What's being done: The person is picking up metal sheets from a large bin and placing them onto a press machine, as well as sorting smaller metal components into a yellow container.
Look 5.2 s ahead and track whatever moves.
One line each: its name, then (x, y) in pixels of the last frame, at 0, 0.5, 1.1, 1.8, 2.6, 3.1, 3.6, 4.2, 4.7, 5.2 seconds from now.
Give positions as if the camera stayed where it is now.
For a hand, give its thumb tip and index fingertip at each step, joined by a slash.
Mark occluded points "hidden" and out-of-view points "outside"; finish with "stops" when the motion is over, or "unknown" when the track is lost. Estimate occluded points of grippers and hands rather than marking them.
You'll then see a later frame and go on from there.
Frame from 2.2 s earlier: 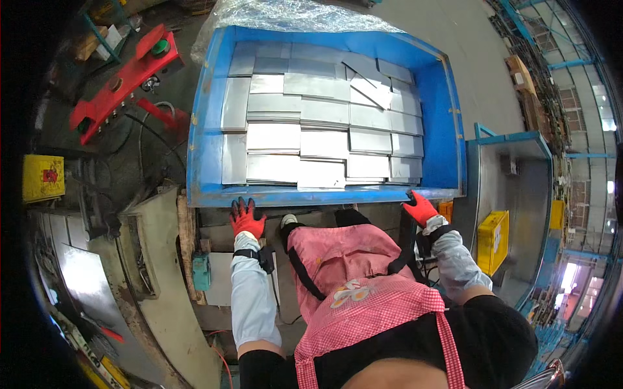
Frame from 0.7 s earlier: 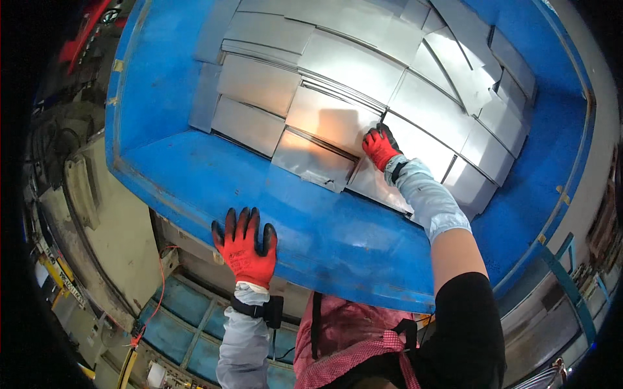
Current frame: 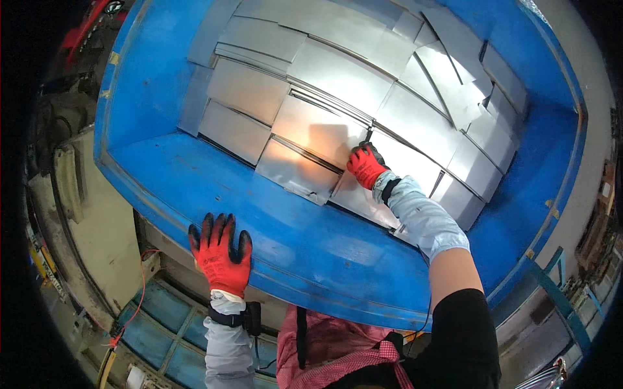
stack of rectangular metal sheets: (402, 163) (411, 171) (409, 180) (397, 218) (355, 345) (321, 377) (273, 381) (230, 380) (160, 354) (102, 327)
left hand: (244, 239)/(231, 221) (387, 179)/(378, 165) (387, 177)/(378, 177) (373, 234)/(370, 218) (315, 367)/(314, 345) outside/(279, 388) outside/(258, 386) (230, 388)/(227, 378) (157, 371)/(160, 359) (106, 345)/(106, 335)
right hand: (357, 167)/(356, 165) (377, 203)/(373, 192) (419, 210)/(405, 210) (426, 230)/(423, 220) (433, 310)/(433, 290) (397, 338)/(387, 321) (289, 378)/(280, 364) (215, 376)/(219, 376) (157, 341)/(153, 329) (84, 300)/(88, 294)

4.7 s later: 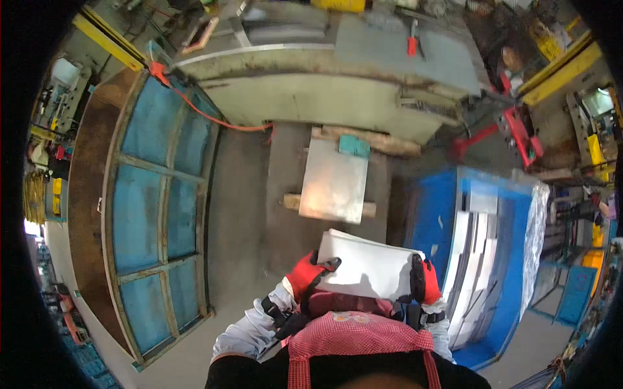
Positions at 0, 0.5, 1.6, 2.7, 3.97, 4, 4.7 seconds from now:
stack of rectangular metal sheets: (369, 265) (368, 181) (285, 41) (285, 42) (278, 37) (284, 34) (284, 34)
left hand: (337, 265)/(335, 256) (329, 155)/(330, 150) (245, 6)/outside (244, 11)/(237, 3) (242, 11)/(235, 5) (240, 12)/(233, 6) (307, 5)/outside
right hand: (414, 272)/(413, 263) (427, 175)/(418, 171) (317, 22)/(333, 10) (324, 3)/(330, 9) (306, 5)/outside (309, 6)/outside (366, 287)/(359, 288)

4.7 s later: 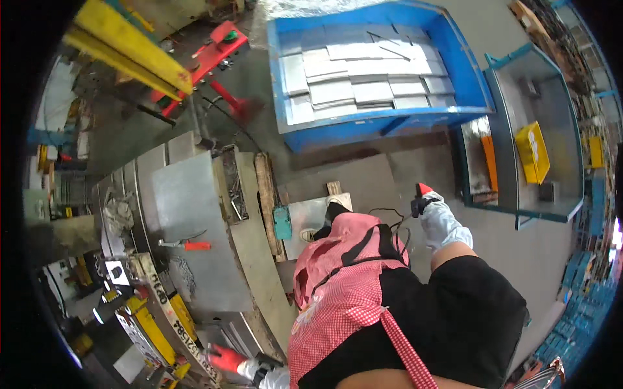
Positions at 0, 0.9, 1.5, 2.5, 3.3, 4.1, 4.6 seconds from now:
left hand: (212, 347)/(204, 352) (287, 245)/(288, 238) (357, 191)/(354, 182) (358, 148)/(359, 155) (444, 96)/(436, 93) (429, 103)/(428, 108) (423, 115)/(424, 116)
right hand: (413, 185)/(416, 189) (502, 161)/(507, 154) (473, 211)/(470, 213) (485, 129)/(485, 129) (468, 98)/(465, 99) (444, 110)/(442, 112) (439, 112)/(436, 114)

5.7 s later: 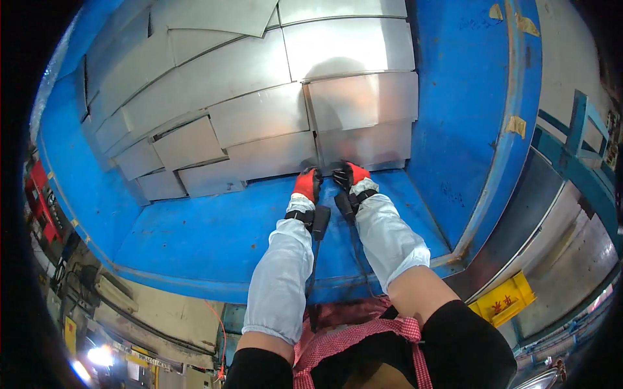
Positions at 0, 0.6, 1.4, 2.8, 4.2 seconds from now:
thin bundle of metal sheets: (364, 145) (369, 149) (370, 161) (357, 158) (343, 147)
metal sheet with punched slots: hidden hidden hidden (378, 157) (384, 181)
left hand: (319, 179)/(320, 174) (330, 172)/(323, 161) (326, 173)/(329, 171) (324, 162)/(316, 170) (298, 152)/(299, 154)
right hand: (342, 164)/(337, 165) (351, 165)/(342, 174) (339, 184)/(338, 176) (368, 164)/(359, 172) (369, 202)/(365, 184)

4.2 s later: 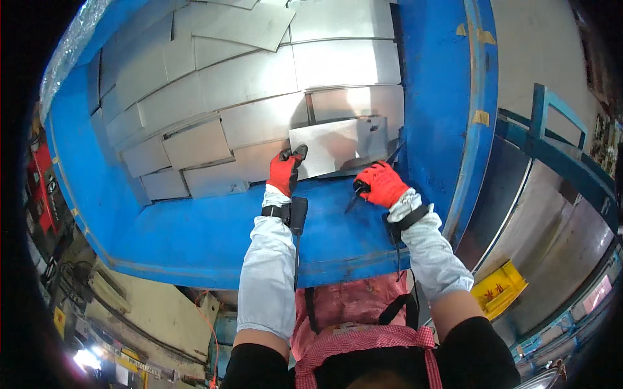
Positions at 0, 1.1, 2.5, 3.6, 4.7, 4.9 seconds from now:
thin bundle of metal sheets: (339, 147) (358, 160) (266, 205) (306, 339) (438, 341) (470, 322)
metal sheet with punched slots: (375, 177) (383, 167) (376, 141) (384, 347) (443, 352) (463, 322)
left hand: (300, 151)/(300, 154) (360, 202)/(362, 189) (253, 253)/(254, 237) (277, 361)/(268, 340) (368, 381)/(378, 359) (393, 361)/(406, 344)
right hand: (361, 196)/(358, 180) (362, 194)/(357, 179) (381, 160)/(379, 161) (426, 345)/(426, 327) (441, 367)/(453, 335) (453, 360)/(466, 333)

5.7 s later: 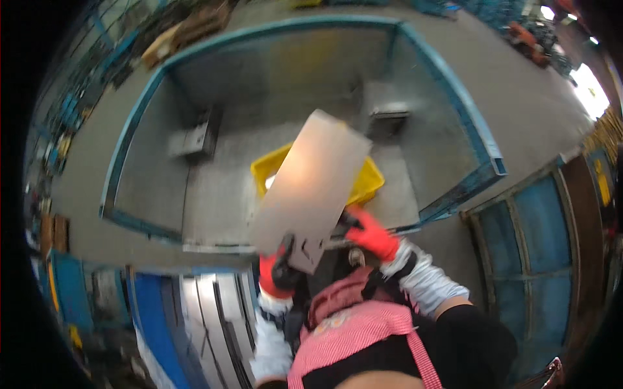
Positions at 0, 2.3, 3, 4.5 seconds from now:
thin bundle of metal sheets: (310, 190) (390, 114) (386, 99) hidden
metal sheet with punched slots: (315, 192) (394, 114) (387, 96) hidden
left hand: (301, 255)/(290, 234) (380, 132)/(384, 140) (344, 178)/(334, 169) (293, 298)/(280, 298)
right hand: (344, 232)/(339, 206) (395, 142)/(387, 144) (401, 119)/(395, 121) (370, 96)/(373, 87)

